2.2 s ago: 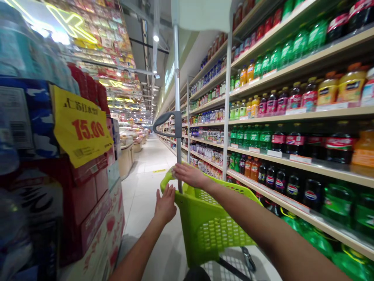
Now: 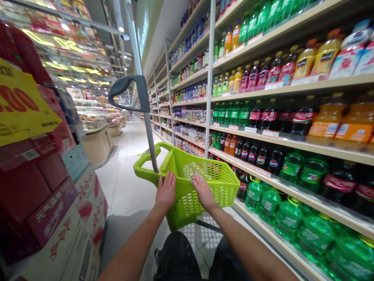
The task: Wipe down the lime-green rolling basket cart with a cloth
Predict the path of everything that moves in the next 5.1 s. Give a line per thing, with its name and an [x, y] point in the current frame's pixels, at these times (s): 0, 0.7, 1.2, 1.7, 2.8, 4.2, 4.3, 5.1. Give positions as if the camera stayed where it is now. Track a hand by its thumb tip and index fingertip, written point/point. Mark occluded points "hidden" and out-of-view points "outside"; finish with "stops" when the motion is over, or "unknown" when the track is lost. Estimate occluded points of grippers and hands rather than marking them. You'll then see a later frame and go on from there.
small white cloth: [193, 177] [236, 182] [236, 182] [219, 182] [214, 180] [229, 187] [223, 202] [202, 196]
left hand: [173, 190]/[175, 175] [172, 187]/[175, 175] [174, 189]/[176, 176] [175, 190]/[178, 176] [188, 198]/[192, 184] [195, 202]/[197, 186] [193, 202]/[196, 186] [178, 203]/[183, 189]
right hand: [199, 187]/[191, 180] [237, 188]/[231, 179] [238, 190]/[233, 181] [224, 192]/[217, 183] [219, 196]/[211, 186] [236, 201]/[230, 189] [229, 211]/[219, 199] [205, 205]/[197, 197]

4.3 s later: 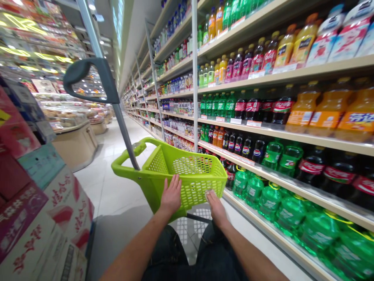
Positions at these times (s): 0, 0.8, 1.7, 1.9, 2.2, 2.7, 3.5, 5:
lime-green rolling basket cart: [175, 176] [176, 178] [175, 179] [174, 179] [175, 180] [174, 181] [174, 180] [184, 177]
small white cloth: [208, 194] [187, 190] [167, 193] [155, 176] [155, 194] [143, 200] [160, 171] [168, 165]
left hand: [177, 196]/[181, 180] [161, 199]/[167, 184] [146, 203]/[151, 186] [140, 203]/[145, 185] [137, 205]/[141, 187] [126, 208]/[129, 187] [144, 185]/[148, 169] [162, 183]/[165, 169]
right hand: [213, 201]/[204, 191] [190, 198]/[181, 191] [172, 198]/[163, 192] [161, 189]/[152, 181] [159, 199]/[150, 195] [146, 205]/[138, 201] [167, 178]/[159, 171] [170, 173]/[164, 164]

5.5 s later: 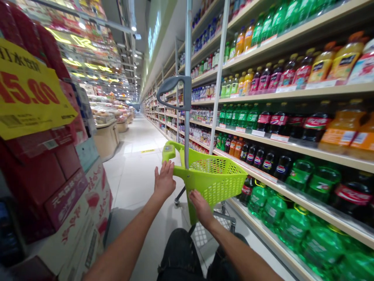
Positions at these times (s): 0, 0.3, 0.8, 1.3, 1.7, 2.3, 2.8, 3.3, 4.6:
lime-green rolling basket cart: [206, 178] [207, 176] [207, 173] [206, 173] [201, 173] [196, 173] [191, 174] [188, 175] [189, 178]
small white cloth: [191, 194] [184, 163] [182, 166] [191, 170] [209, 170] [212, 173] [217, 173] [203, 172] [224, 164]
left hand: [171, 179]/[174, 162] [177, 178]/[179, 164] [180, 172]/[181, 164] [188, 175]/[188, 167] [195, 175]/[193, 165] [197, 172]/[199, 166] [197, 172]/[201, 165] [190, 173]/[196, 165] [187, 173]/[187, 163]
right hand: [194, 199]/[187, 193] [186, 171]/[179, 163] [189, 170]/[181, 161] [194, 179]/[187, 169] [210, 186]/[209, 173] [215, 186]/[215, 173] [217, 189]/[214, 176] [210, 185]/[204, 174] [227, 173]/[220, 162]

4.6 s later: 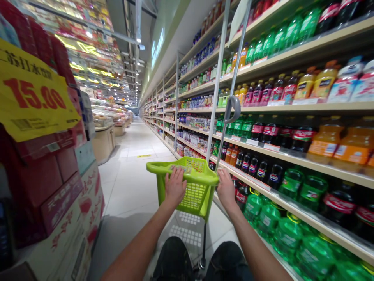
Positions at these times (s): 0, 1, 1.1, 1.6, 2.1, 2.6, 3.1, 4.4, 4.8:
lime-green rolling basket cart: [186, 184] [187, 182] [190, 182] [195, 183] [194, 182] [193, 182] [192, 183] [197, 182] [198, 182]
small white cloth: [220, 172] [202, 165] [206, 165] [203, 170] [175, 168] [208, 172] [217, 175] [206, 171] [194, 167]
left hand: [185, 180]/[184, 170] [190, 178]/[192, 169] [193, 178]/[196, 168] [203, 170]/[202, 162] [173, 173]/[176, 166] [202, 175]/[206, 171] [217, 177]/[217, 176] [204, 173]/[205, 171] [195, 170]/[197, 167]
right hand: [223, 180]/[216, 170] [205, 175]/[198, 168] [211, 174]/[204, 166] [201, 179]/[204, 161] [215, 177]/[212, 169] [223, 175]/[221, 166] [225, 177]/[224, 168] [218, 176]/[217, 167] [219, 176]/[218, 167]

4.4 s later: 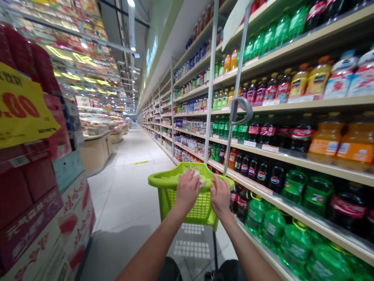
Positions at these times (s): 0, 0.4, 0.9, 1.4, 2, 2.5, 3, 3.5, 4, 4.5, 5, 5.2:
lime-green rolling basket cart: [190, 192] [191, 192] [190, 193] [190, 192] [195, 193] [195, 193] [194, 193] [195, 193] [190, 191] [188, 189] [186, 188] [185, 184]
small white cloth: [200, 179] [187, 175] [197, 180] [170, 175] [186, 177] [203, 178] [202, 177] [209, 176] [228, 176] [225, 175] [211, 171] [210, 170]
left hand: [197, 182]/[199, 179] [187, 178]/[189, 175] [196, 182]/[198, 179] [169, 179]/[172, 176] [183, 183]/[189, 179] [202, 185]/[206, 181] [202, 184]/[205, 180] [209, 191]/[205, 170] [190, 189]/[190, 177] unknown
right hand: [213, 184]/[212, 174] [214, 184]/[213, 174] [213, 181]/[212, 172] [211, 185]/[208, 177] [222, 187]/[218, 178] [221, 188]/[217, 180] [222, 188]/[219, 180] [209, 182]/[208, 170] [231, 181]/[224, 176] [228, 183]/[220, 175] [214, 181]/[206, 174] [214, 180]/[207, 172]

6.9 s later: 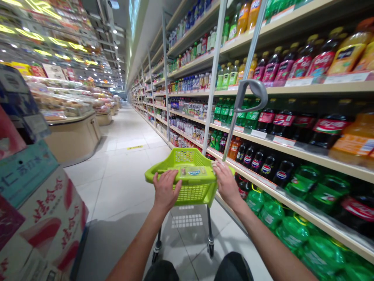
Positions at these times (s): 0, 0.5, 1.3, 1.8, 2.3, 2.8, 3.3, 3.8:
small white cloth: [214, 165] [224, 167] [187, 169] [187, 166] [190, 165] [198, 170] [177, 171] [177, 171]
left hand: [180, 181]/[179, 173] [179, 182]/[177, 174] [181, 182]/[180, 172] [180, 183]/[180, 172] [179, 183]/[180, 171] [200, 175]/[199, 163] [177, 178]/[181, 169] [176, 178]/[180, 168]
right hand: [219, 176]/[210, 167] [226, 176]/[219, 166] [193, 182]/[183, 174] [191, 179]/[182, 172] [197, 178]/[187, 171] [203, 167]/[205, 152] [209, 171]/[211, 159] [205, 174]/[207, 161]

